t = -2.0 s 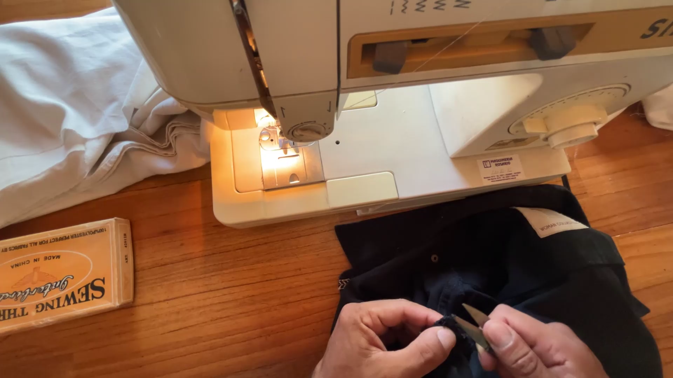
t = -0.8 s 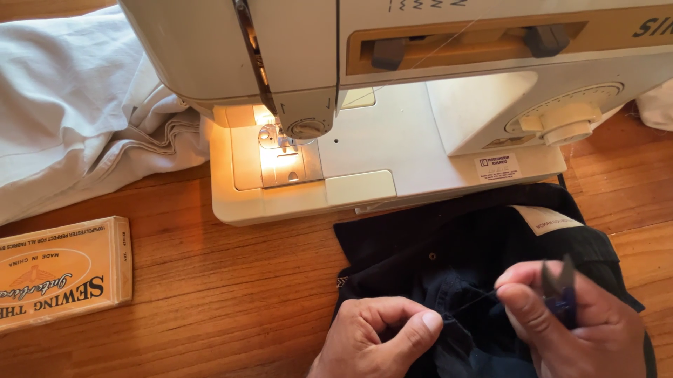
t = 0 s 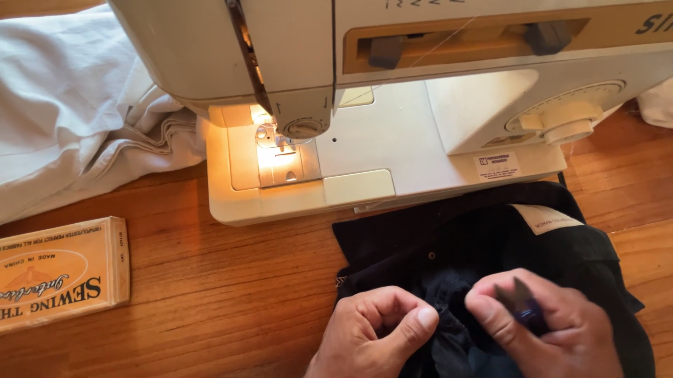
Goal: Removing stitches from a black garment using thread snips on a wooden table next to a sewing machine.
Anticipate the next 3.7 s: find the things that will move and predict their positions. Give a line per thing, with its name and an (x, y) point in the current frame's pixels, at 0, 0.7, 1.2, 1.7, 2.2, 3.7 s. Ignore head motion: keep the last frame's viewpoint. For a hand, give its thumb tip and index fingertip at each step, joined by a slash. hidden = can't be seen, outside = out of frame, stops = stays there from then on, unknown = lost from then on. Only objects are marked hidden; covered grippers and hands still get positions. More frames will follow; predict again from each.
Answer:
blue-handled thread snips: (525, 309) (497, 335) (514, 347) (558, 343) (513, 336) (524, 339)
left hand: (435, 311)/(431, 328) (436, 318)/(432, 333) (440, 319)/(439, 329) (435, 310)/(436, 329) (448, 343)/(441, 329) (446, 325)/(437, 340)
right hand: (469, 299)/(477, 311) (462, 328)/(469, 331) (450, 325)/(454, 323) (486, 308)/(490, 302) (445, 348)/(465, 347) (472, 329)/(477, 352)

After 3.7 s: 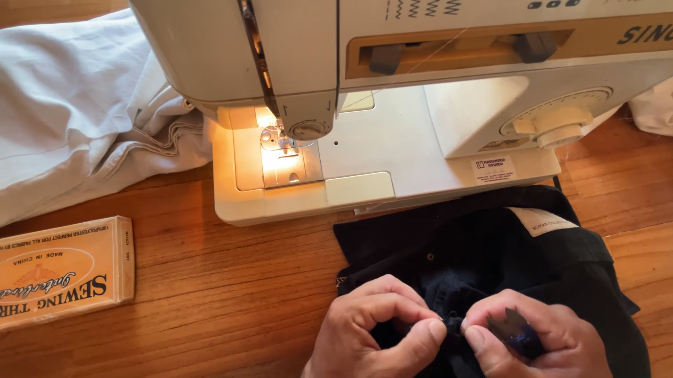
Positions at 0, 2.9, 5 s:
blue-handled thread snips: (517, 335) hidden (530, 278)
black garment: (489, 277) (491, 277) (471, 297)
left hand: (441, 320)/(432, 334) (446, 339)/(447, 334) outside

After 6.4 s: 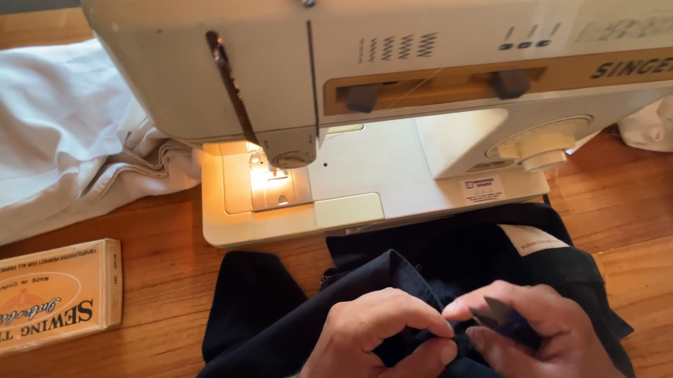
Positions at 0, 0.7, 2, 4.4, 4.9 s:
blue-handled thread snips: (505, 320) (523, 363) (508, 326) hidden hidden
left hand: (457, 350)/(449, 335) (452, 346)/(443, 343) (448, 337)/(439, 329) (449, 331)/(448, 349) (452, 330)/(448, 351)
right hand: (467, 330)/(454, 319) (472, 344)/(466, 330) (462, 332)/(462, 347) unknown

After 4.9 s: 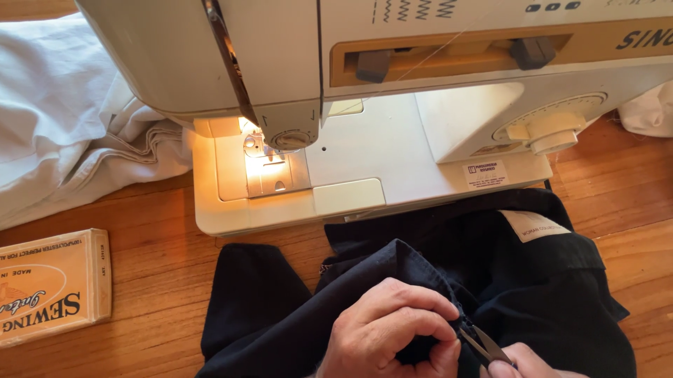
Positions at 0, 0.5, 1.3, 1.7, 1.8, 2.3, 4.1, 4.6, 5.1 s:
blue-handled thread snips: hidden hidden (516, 328) (506, 313) (505, 309) (526, 316) (491, 353) (511, 349) (536, 345)
left hand: (453, 321)/(450, 343) (452, 322)/(449, 342) (449, 330)/(440, 344) (450, 343)/(439, 343) (455, 345)/(445, 338) (456, 335)/(446, 333) (460, 325)/(456, 338) (458, 324)/(452, 343) (461, 329)/(457, 347)

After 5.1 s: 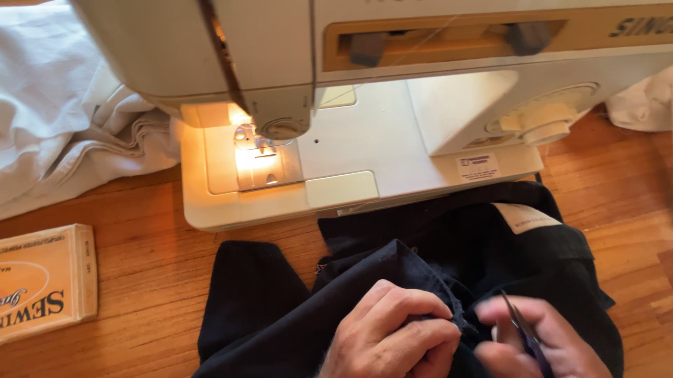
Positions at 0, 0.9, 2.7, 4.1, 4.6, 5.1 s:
blue-handled thread snips: (527, 335) (530, 327) (484, 344) (532, 318) hidden hidden
black garment: (431, 279) (444, 280) (441, 283) (441, 281) (445, 283) (440, 281)
left hand: (456, 318)/(452, 335) (499, 365)/(469, 329) (458, 370)/(465, 366) (474, 372)/(461, 372) (443, 334)/(463, 369) (462, 350)/(459, 362)
right hand: (471, 344)/(472, 312) (479, 319)/(480, 344) (494, 347)/outside (487, 321)/(488, 337) unknown

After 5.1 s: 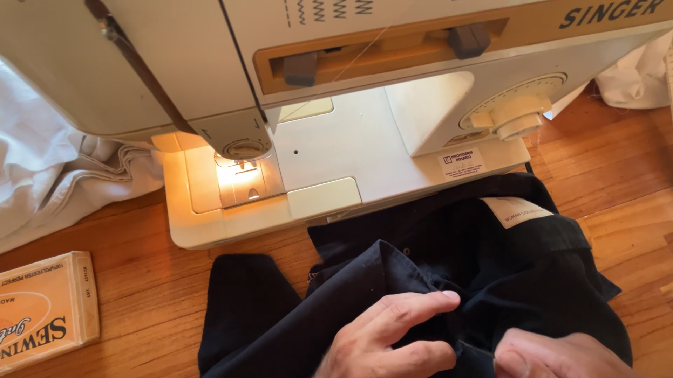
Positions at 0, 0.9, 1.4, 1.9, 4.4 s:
blue-handled thread snips: hidden (468, 336) (467, 342) (461, 337) (521, 371)
black garment: (431, 279) (431, 278) (432, 278) (434, 277) (455, 313)
left hand: (446, 352)/(446, 364) (428, 345)/(444, 355) (430, 342)/(443, 355) (437, 341)/(443, 353) outside
right hand: (495, 344)/outside (483, 332)/outside (480, 338)/outside (476, 330)/outside outside/(464, 328)

